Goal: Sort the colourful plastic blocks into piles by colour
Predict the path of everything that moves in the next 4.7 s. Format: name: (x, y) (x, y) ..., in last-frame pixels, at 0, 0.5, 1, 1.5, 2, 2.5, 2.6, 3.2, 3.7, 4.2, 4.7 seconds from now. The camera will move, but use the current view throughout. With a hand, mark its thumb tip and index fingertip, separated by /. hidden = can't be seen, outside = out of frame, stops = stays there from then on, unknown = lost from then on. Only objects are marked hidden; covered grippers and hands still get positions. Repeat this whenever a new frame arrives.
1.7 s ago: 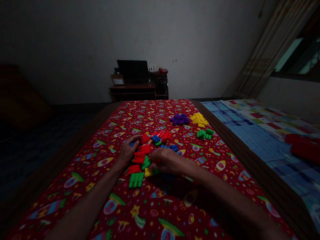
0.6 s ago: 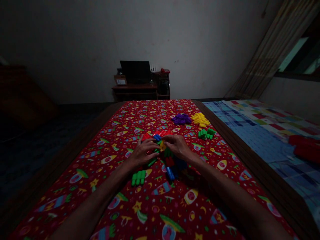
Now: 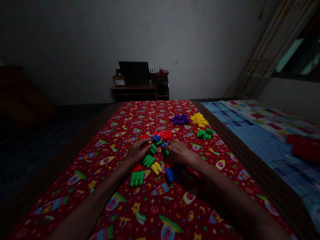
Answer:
green two-tube block: (166, 153) (170, 148) (209, 132) hidden hidden hidden hidden hidden hidden hidden hidden
green two-tube block: (154, 149) (153, 149) (152, 147) (162, 149) (212, 131) (212, 131) (212, 131) hidden hidden hidden hidden
green three-tube block: (148, 161) (148, 161) (148, 161) (148, 161) (150, 160) (158, 150) (163, 148) (208, 139) hidden hidden hidden
small green block: (158, 143) (158, 143) (158, 143) (158, 143) (158, 143) (158, 143) (158, 143) (158, 143) (158, 141) (164, 138) (179, 128)
left hand: (151, 146)/(153, 141) (151, 145)/(152, 143) (151, 143)/(150, 142) (158, 144)/(159, 141) (146, 164)/(151, 158) (156, 152)/(159, 141) (157, 150)/(159, 140) (159, 144)/(161, 137) (160, 143)/(160, 139) (165, 140)/(164, 135) (168, 135)/(167, 137)
right hand: (167, 156)/(164, 149) (174, 148)/(175, 147) (213, 133)/(210, 133) (163, 149)/(157, 146) (214, 129)/(211, 128) (162, 148)/(160, 149) (167, 145)/(165, 147) (214, 129)/(212, 133) (208, 125)/(206, 131) (211, 120)/(210, 128) (180, 132)/(178, 126)

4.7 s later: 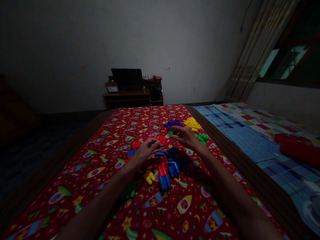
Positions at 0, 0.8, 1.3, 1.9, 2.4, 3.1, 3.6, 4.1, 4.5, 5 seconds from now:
green two-tube block: (132, 191) (132, 191) (132, 191) (141, 171) (150, 154) (208, 137) hidden hidden hidden hidden
green two-tube block: (126, 193) (126, 193) (126, 193) (142, 154) (141, 156) (138, 158) (142, 156) (161, 148) (207, 138) hidden
left hand: (160, 141)/(160, 144) (155, 141)/(156, 144) (131, 207)/(141, 182) (138, 155)/(144, 152) (140, 159)/(143, 155) (142, 154)/(141, 152) (145, 155)/(144, 150) (151, 156)/(150, 149) (125, 147)/(128, 141) (144, 137)/(148, 136)
right hand: (173, 137)/(170, 132) (200, 125)/(199, 130) (174, 131)/(174, 135) (144, 178)/(142, 170) (155, 155)/(153, 157) (207, 135)/(210, 134) (207, 131)/(212, 134) (165, 147)/(159, 145) (206, 133)/(203, 133) (166, 141)/(163, 139)

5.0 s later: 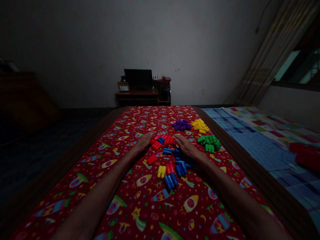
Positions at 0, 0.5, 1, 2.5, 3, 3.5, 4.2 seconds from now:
red two-tube block: (170, 168) (170, 168) (159, 172) (156, 174) stops
red two-tube block: (152, 159) (150, 166) hidden (142, 173) stops
red three-tube block: (169, 141) (164, 147) (162, 146) (162, 146) (155, 148) (170, 141) hidden
red plastic block: hidden hidden hidden (145, 153) (145, 159) (145, 157) (151, 156)
blue three-tube block: (171, 181) (171, 181) (162, 187) stops
left hand: (153, 135)/(156, 134) (153, 151)/(158, 148) (150, 161)/(154, 150) (136, 153)/(141, 150) (145, 158)/(148, 149) (143, 157)/(145, 146) (148, 161)/(148, 153)
right hand: (174, 140)/(171, 138) (168, 143)/(162, 139) (162, 167)/(161, 152) (201, 115)/(200, 118) (157, 154)/(152, 146) (171, 137)/(167, 134) (152, 155)/(151, 154)

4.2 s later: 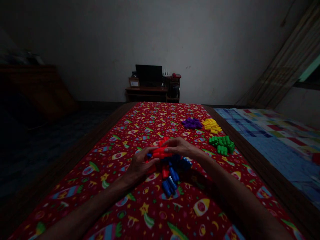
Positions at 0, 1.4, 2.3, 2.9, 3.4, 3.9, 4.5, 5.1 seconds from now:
red plastic block: (164, 142) (164, 142) (177, 135) (187, 128) (197, 137) hidden hidden hidden
red plastic block: (161, 153) (194, 137) hidden hidden hidden hidden hidden hidden
red plastic block: hidden (154, 160) (154, 160) (152, 152) (152, 152) (166, 142) (157, 159) (194, 129)
left hand: (157, 157)/(157, 149) (151, 150)/(154, 147) (151, 151)/(155, 149) (154, 152)/(153, 152) (154, 152)/(153, 151) (156, 156)/(152, 139) (147, 149)/(149, 142) (153, 152)/(154, 145)
right hand: (163, 151)/(160, 150) (193, 132)/(194, 139) (182, 134)/(181, 135) (188, 126)/(186, 127) (196, 127)/(194, 130) (169, 142)/(173, 148) (168, 141)/(167, 145) (197, 129)/(192, 126)

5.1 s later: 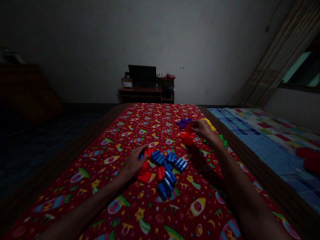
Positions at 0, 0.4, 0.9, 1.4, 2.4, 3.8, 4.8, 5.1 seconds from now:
red two-tube block: (161, 173) (161, 173) (161, 173) (161, 173) (161, 173) (161, 173) (177, 147) (180, 142)
red plastic block: (189, 129) (190, 139) hidden hidden hidden hidden hidden hidden
red plastic block: (149, 153) (145, 148) (159, 143) (191, 138) hidden hidden hidden hidden
red plastic block: (143, 167) (143, 167) (143, 167) (143, 167) hidden (147, 158) hidden hidden
blue two-tube block: hidden (141, 161) (142, 160) (142, 159) (142, 152) stops
left hand: (148, 154)/(149, 146) (144, 150)/(140, 141) (148, 153)/(145, 143) (142, 162)/(148, 154) (142, 150)/(143, 148) (139, 152)/(144, 150) stops
right hand: (192, 129)/(187, 126) (193, 129)/(194, 130) (163, 144)/(160, 144) (189, 127)/(191, 134) (141, 178)/(137, 177) (152, 163)/(147, 161) (155, 177)/(153, 176) (177, 138)/(173, 133)

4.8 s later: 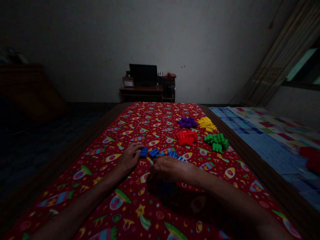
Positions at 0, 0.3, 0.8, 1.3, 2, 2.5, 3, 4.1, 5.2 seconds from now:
red two-tube block: (177, 146) (181, 140) hidden hidden hidden hidden hidden hidden hidden
blue two-tube block: (143, 153) (144, 152) (144, 152) (153, 156) (151, 155) stops
blue three-tube block: (180, 163) (180, 163) (181, 163) (183, 162) (190, 158) (195, 156) (217, 161) stops
blue two-tube block: (154, 153) (154, 153) (154, 153) (160, 158) (161, 151) (161, 151) (161, 151) (161, 151) (156, 154)
blue two-tube block: (161, 158) (161, 158) (163, 159) (167, 161) (160, 169) stops
blue two-tube block: (172, 155) (172, 155) (173, 156) (174, 158) (171, 162) (171, 162) (169, 161) (206, 161) (206, 161)
blue two-tube block: (170, 175) (170, 175) (170, 175) (172, 175) (167, 156) (167, 156) (167, 156) (163, 156) hidden
left hand: (140, 150)/(145, 148) (140, 150)/(145, 148) (141, 150)/(145, 146) (168, 196)/(176, 167) (154, 157)/(157, 155) (152, 158)/(154, 147) (152, 158)/(154, 148) (151, 160)/(155, 149) (149, 158)/(152, 147)
right hand: (155, 175)/(154, 174) (178, 136)/(174, 132) (160, 159)/(159, 152) (184, 171)/(176, 154) (197, 160)/(193, 154) (196, 158)/(188, 153) (169, 166)/(166, 161) (162, 166)/(159, 163) (162, 158)/(156, 155)

